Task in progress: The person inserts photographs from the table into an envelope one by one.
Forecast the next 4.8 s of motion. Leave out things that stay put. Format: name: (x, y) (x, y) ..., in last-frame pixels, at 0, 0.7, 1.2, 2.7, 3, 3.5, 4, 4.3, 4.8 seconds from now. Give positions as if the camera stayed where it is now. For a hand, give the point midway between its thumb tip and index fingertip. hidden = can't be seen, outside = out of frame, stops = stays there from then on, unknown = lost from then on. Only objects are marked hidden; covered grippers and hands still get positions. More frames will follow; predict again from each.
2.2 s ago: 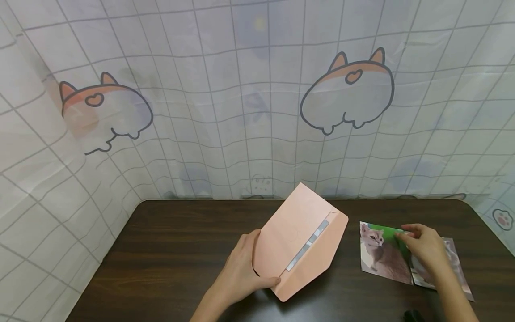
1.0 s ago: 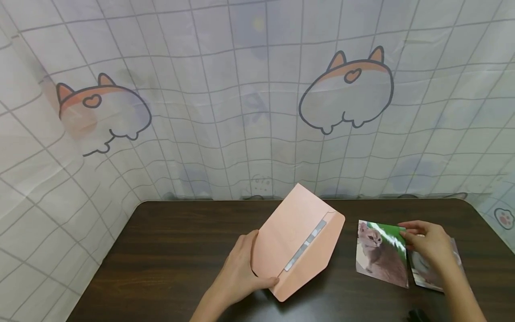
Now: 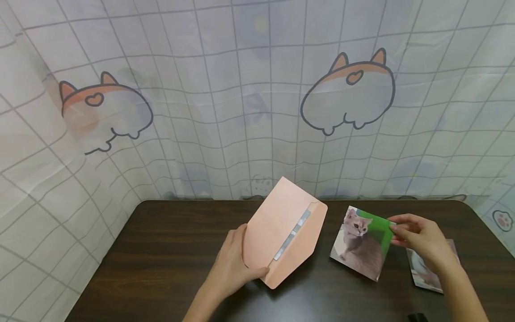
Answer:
cat photo with green background: (362, 243) (357, 241) (352, 241) (329, 250) (325, 251) (324, 253) (321, 255) (318, 255) (314, 252)
right hand: (384, 224) (378, 221) (373, 222) (351, 226) (348, 227) (346, 229) (342, 230) (340, 229) (338, 227)

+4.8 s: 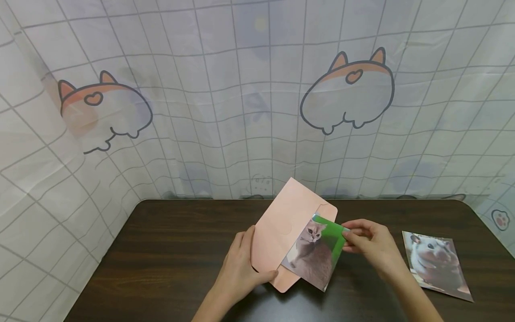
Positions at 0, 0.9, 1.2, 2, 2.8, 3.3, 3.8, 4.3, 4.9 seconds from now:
right hand: (338, 227) (334, 226) (332, 225) (324, 229) (318, 232) (317, 232) stops

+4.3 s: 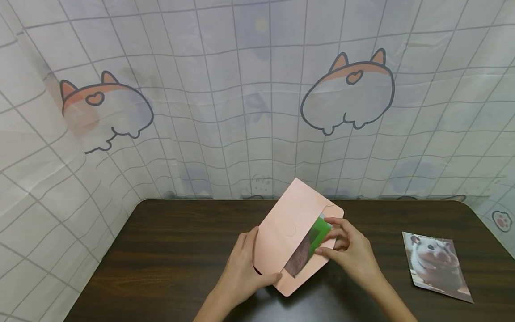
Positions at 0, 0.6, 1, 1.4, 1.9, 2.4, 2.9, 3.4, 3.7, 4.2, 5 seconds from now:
pink envelope: (295, 233) (296, 234) (295, 234) (294, 235) (295, 235) (295, 235) (297, 236) (300, 236) (300, 236) (301, 237) (303, 240)

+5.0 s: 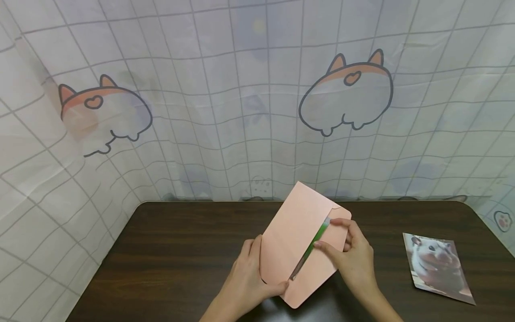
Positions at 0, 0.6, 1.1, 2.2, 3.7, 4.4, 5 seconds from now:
pink envelope: (303, 242) (299, 241) (297, 247) (297, 249) (297, 250) (300, 252) (300, 254)
cat photo with green background: (311, 248) (307, 247) (305, 254) (304, 256) (305, 257) (306, 259) (307, 261)
right hand: (318, 230) (319, 225) (335, 214) (375, 206) (421, 213) (438, 220) (442, 234)

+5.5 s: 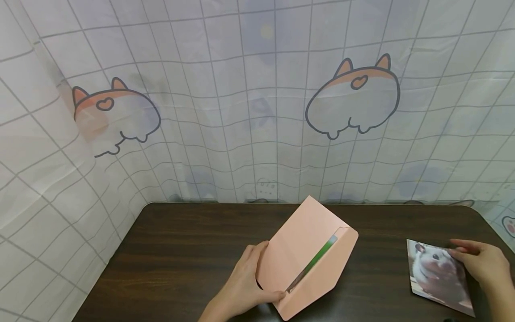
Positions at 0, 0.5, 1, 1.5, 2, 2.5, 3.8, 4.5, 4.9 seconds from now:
pink envelope: (306, 256) (307, 256) (306, 256) (304, 254) (302, 253) (300, 251) (293, 246) (287, 241) (283, 239)
cat photo with green background: (312, 263) (312, 264) (312, 263) (309, 262) (308, 260) (306, 258) (298, 253) (291, 248) (288, 245)
hamster photo: (439, 276) (434, 273) (430, 269) (414, 261) (411, 260) (406, 258) (392, 250) (382, 248) (372, 247)
left hand: (276, 261) (276, 261) (275, 260) (274, 258) (272, 257) (271, 256) (265, 252) (260, 248) (257, 247)
right hand: (446, 242) (440, 242) (437, 236) (431, 234) (426, 232) (422, 230) (410, 227) (400, 225) (390, 224)

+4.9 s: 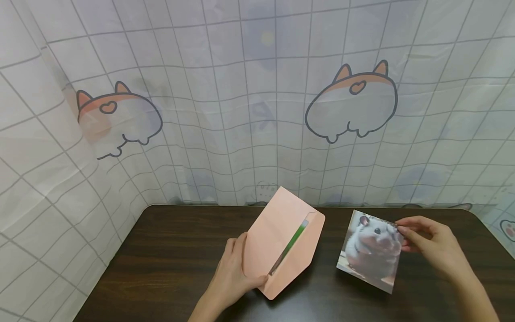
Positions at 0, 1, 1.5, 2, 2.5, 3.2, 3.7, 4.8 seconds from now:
hamster photo: (371, 250) (354, 253) (346, 256) (334, 264) (329, 268) (325, 271) (323, 272) (316, 266)
right hand: (389, 227) (374, 227) (367, 228) (353, 232) (347, 235) (343, 238) (341, 239) (338, 235)

